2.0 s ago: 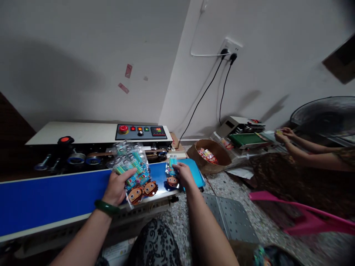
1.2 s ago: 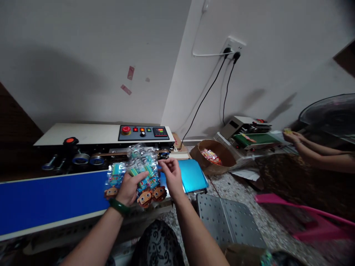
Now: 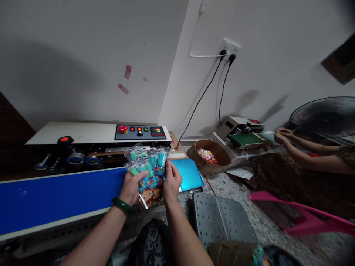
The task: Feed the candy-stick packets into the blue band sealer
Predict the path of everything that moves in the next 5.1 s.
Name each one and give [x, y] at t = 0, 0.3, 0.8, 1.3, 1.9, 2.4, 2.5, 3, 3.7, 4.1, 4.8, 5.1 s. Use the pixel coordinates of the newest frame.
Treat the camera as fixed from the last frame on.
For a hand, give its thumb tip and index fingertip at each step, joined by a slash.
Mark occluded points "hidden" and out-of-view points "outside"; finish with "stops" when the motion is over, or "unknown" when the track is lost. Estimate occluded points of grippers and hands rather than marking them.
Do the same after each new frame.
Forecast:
bunch of teal candy-stick packets: [148, 176] [150, 176] [158, 177] [145, 172] [149, 174] [140, 174] [137, 172] [152, 183] [135, 178] [140, 180] [138, 178] [137, 174]
teal candy-stick packet: hidden hidden hidden [194, 168] [162, 174] [172, 172] [175, 172] [168, 176] [173, 174] [148, 177] [63, 189] [63, 189]
teal candy-stick packet: hidden hidden hidden hidden hidden hidden hidden hidden hidden hidden [171, 169] [155, 173]
left hand: [149, 171]/[146, 163] [150, 172]/[148, 164] [162, 172]/[158, 163] [151, 165]/[146, 159] [155, 169]/[153, 161] [145, 167]/[141, 159] [141, 166]/[137, 158] [158, 178]/[158, 170] [138, 174]/[136, 161] [144, 175]/[144, 164] [141, 173]/[139, 163] [142, 169]/[140, 159]
right hand: [167, 164]/[164, 161] [157, 166]/[159, 166] [170, 169]/[171, 167] [194, 163]/[194, 162] [162, 168]/[161, 163] [179, 163]/[179, 160] [175, 166]/[179, 161] [166, 170]/[166, 167] [171, 165]/[173, 166] [162, 175]/[157, 161] [169, 165]/[171, 165] [164, 160]/[165, 161]

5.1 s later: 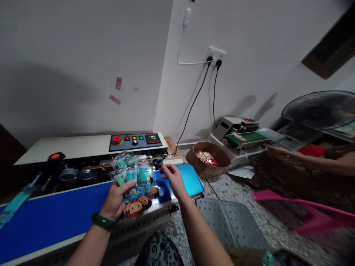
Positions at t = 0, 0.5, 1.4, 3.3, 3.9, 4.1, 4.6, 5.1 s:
bunch of teal candy-stick packets: [133, 186] [140, 186] [145, 186] [147, 192] [135, 189] [136, 189] [140, 189] [141, 185]
teal candy-stick packet: hidden hidden hidden hidden [170, 176] [160, 182] [111, 192] [111, 192]
left hand: [137, 180]/[136, 170] [144, 180]/[143, 174] [149, 181]/[145, 172] [151, 190]/[148, 181] [137, 182]/[135, 174] [137, 182]/[136, 174] [143, 182]/[143, 175] [144, 179]/[142, 172]
right hand: [161, 168]/[162, 169] [155, 178]/[156, 180] [154, 185]/[162, 181] unknown

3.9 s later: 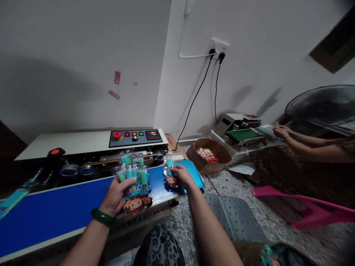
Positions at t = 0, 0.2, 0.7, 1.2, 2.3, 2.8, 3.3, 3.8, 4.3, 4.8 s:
bunch of teal candy-stick packets: [135, 185] [136, 184] [140, 184] [141, 181] [139, 182] [136, 181] [142, 185] [135, 182] stops
teal candy-stick packet: [170, 172] [160, 177] [111, 187] [111, 187] hidden hidden hidden hidden hidden hidden
teal candy-stick packet: hidden hidden hidden hidden hidden [165, 174] [169, 171] [159, 175] [112, 187] [112, 187]
left hand: [137, 177]/[135, 170] [137, 177]/[136, 170] [143, 178]/[142, 171] [143, 175]/[142, 167] [143, 175]/[141, 169] [141, 174]/[137, 168] [147, 176]/[143, 171] [139, 173]/[135, 167] stops
right hand: [168, 169]/[171, 168] [162, 166]/[164, 167] [155, 174]/[158, 177] [157, 176]/[158, 173] [153, 168]/[155, 168] [172, 164]/[176, 164] [171, 165]/[173, 164] [162, 164]/[165, 164] [161, 171]/[162, 167] [164, 165]/[166, 165]

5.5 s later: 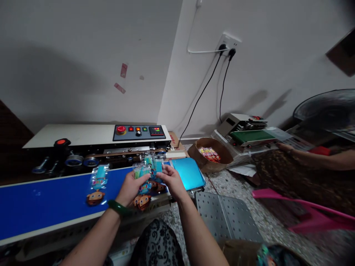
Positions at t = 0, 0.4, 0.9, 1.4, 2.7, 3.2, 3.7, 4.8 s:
bunch of teal candy-stick packets: [143, 183] [138, 178] [136, 177] [133, 177] [143, 181] [143, 184] [139, 182] [138, 187]
teal candy-stick packet: [159, 176] [170, 171] [166, 176] hidden [16, 190] hidden hidden hidden
teal candy-stick packet: hidden hidden hidden hidden hidden [158, 183] [166, 172] [40, 195]
left hand: [151, 173]/[150, 170] [144, 169]/[142, 166] [141, 167]/[138, 163] [138, 166]/[135, 161] [145, 168]/[140, 162] [148, 170]/[146, 167] [145, 170]/[141, 167] [140, 166]/[141, 169]
right hand: [160, 172]/[160, 167] [169, 164]/[173, 164] [166, 167]/[167, 163] unknown

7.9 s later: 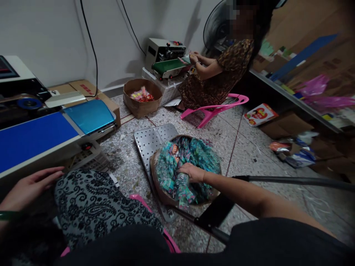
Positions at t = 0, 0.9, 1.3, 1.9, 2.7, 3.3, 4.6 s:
bunch of green and teal candy-stick packets: [183, 185] [182, 189] [183, 186] [87, 146] outside outside outside
left hand: [64, 169]/[65, 170] [80, 176]/[82, 173] [82, 175]/[84, 172] [82, 154]/[80, 121] outside outside outside
right hand: [184, 182]/[177, 174] [188, 199]/[172, 185] [186, 192]/[174, 181] [64, 148]/[67, 136] outside outside [50, 119]/[59, 117]

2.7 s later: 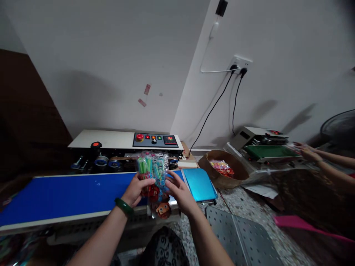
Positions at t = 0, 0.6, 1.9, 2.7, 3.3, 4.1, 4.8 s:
teal candy-stick packet: hidden hidden [184, 181] [176, 177] [94, 182] hidden hidden
teal candy-stick packet: hidden hidden [192, 178] [160, 180] [128, 181] [128, 181] hidden
teal candy-stick packet: hidden hidden hidden hidden hidden [179, 177] [171, 178]
right hand: [167, 181]/[167, 170] [170, 173]/[167, 172] [184, 178]/[186, 176] [178, 170]/[180, 171] [164, 181]/[162, 172] [181, 175]/[181, 173] [181, 176]/[184, 175]

